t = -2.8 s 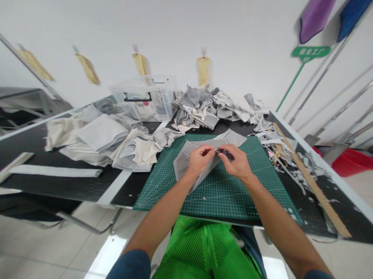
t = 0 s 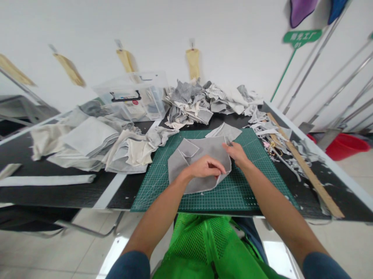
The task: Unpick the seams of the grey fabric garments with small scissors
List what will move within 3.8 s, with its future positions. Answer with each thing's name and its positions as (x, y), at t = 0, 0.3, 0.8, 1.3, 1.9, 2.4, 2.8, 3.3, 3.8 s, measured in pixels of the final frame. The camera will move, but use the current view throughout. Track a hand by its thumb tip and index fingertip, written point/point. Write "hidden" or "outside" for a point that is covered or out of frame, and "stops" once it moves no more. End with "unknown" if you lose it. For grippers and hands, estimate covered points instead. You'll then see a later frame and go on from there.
grey fabric piece with light edging: (199, 163) (206, 168) (205, 177) (205, 178) (205, 181) stops
small black thread snips: (229, 142) (226, 143) (221, 149) (222, 148) (222, 149) (222, 146) (223, 146) (225, 142) (219, 144)
left hand: (224, 175)/(226, 176) (212, 149)/(212, 148) (208, 145)/(208, 146) (212, 148)/(208, 148) (208, 146)/(209, 148) (212, 150)/(211, 148) (212, 150)/(212, 150) (208, 148)/(210, 148) (208, 146)/(207, 146)
right hand: (223, 146)/(223, 146) (222, 148)/(220, 146) (215, 155)/(210, 152) (211, 151)/(210, 150) (211, 152)/(213, 153) (211, 150)/(212, 146) (214, 147)/(214, 149) (218, 142)/(217, 148) (214, 148)/(211, 139)

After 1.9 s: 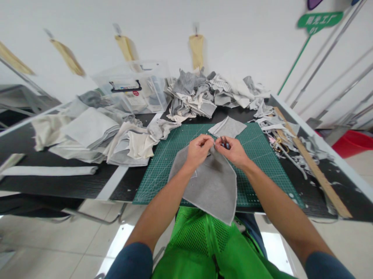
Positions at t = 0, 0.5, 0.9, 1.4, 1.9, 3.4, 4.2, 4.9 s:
small black thread snips: (226, 144) (227, 141) (228, 141) (231, 137) (223, 139) (222, 142) stops
right hand: (215, 146)/(216, 148) (215, 145)/(216, 141) (218, 141)/(217, 144) (222, 136)/(221, 143) (219, 143)/(215, 133) (218, 143)/(215, 137) stops

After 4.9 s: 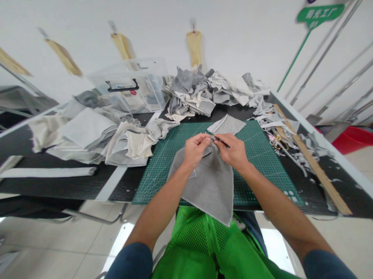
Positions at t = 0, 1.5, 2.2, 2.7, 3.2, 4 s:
grey fabric piece with light edging: (206, 177) (207, 177) (207, 177) (210, 174) (211, 169) (215, 181)
small black thread snips: (219, 139) (220, 141) (225, 137) (235, 133) (237, 133) (226, 141)
left hand: (211, 139)/(211, 138) (211, 140)/(211, 140) (211, 139)/(211, 140) (209, 143)/(208, 137) (205, 151)/(204, 153) (216, 139)/(215, 143)
right hand: (217, 142)/(212, 138) (216, 144)/(213, 139) (221, 138)/(219, 135) (226, 135)/(228, 138) (230, 131)/(231, 139) (217, 138)/(217, 139)

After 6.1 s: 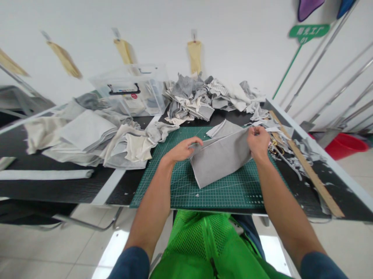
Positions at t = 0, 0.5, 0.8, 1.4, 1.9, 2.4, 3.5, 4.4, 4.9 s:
grey fabric piece with light edging: (221, 156) (224, 158) (222, 151) (219, 147) (214, 139) (215, 158) (210, 157) (226, 159) (222, 157)
small black thread snips: (255, 132) (257, 132) (259, 132) (258, 131) (258, 130) (244, 138) (234, 140) (238, 143) (236, 146)
left hand: (194, 151)/(203, 147) (201, 162)/(200, 159) (197, 145)/(195, 142) (191, 133)/(187, 129) (179, 127)/(179, 128) (190, 139)/(189, 142) (191, 140)/(186, 128) (210, 151)/(208, 152) (212, 150)/(211, 149)
right hand: (251, 128)/(251, 133) (251, 128)/(250, 131) (255, 127)/(254, 131) (253, 127)/(254, 132) (251, 126)/(253, 129) (240, 139)/(243, 137) (225, 144)/(224, 145) (233, 151)/(234, 152) (230, 150)/(235, 152)

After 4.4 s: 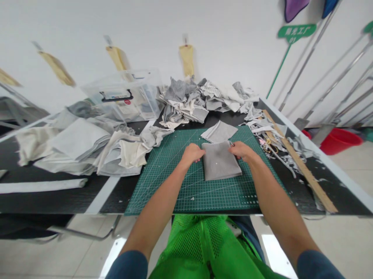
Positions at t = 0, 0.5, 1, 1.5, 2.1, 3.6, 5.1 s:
grey fabric piece with light edging: (221, 160) (216, 159) (190, 150) (174, 150) (163, 151) stops
smaller light grey fabric piece: (220, 132) (220, 132) (219, 133) (219, 134) (216, 143) (213, 148) (209, 150)
small black thread snips: (232, 144) (231, 147) hidden hidden hidden hidden (220, 145)
left hand: (204, 153)/(203, 155) (207, 153)/(206, 152) (182, 147)/(184, 140) (197, 150)/(195, 143) (195, 145)/(196, 147) (196, 149)/(195, 144) (202, 146)/(203, 144)
right hand: (228, 152)/(229, 153) (225, 151)/(230, 153) (223, 148)/(221, 147) (221, 151)/(216, 145) (222, 154)/(215, 151) (235, 141)/(235, 136) (212, 147)/(211, 147)

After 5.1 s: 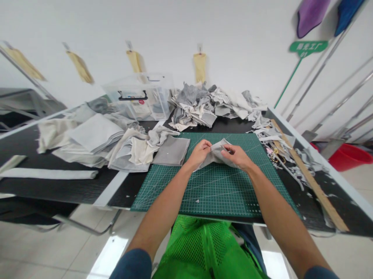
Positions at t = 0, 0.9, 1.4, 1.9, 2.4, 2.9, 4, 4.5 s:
left hand: (210, 150)/(211, 147) (218, 148)/(219, 148) (218, 148)/(218, 150) (220, 148)/(219, 152) (217, 148)/(217, 149) (213, 145)/(213, 146) (215, 145)/(215, 143) (216, 146)/(215, 144)

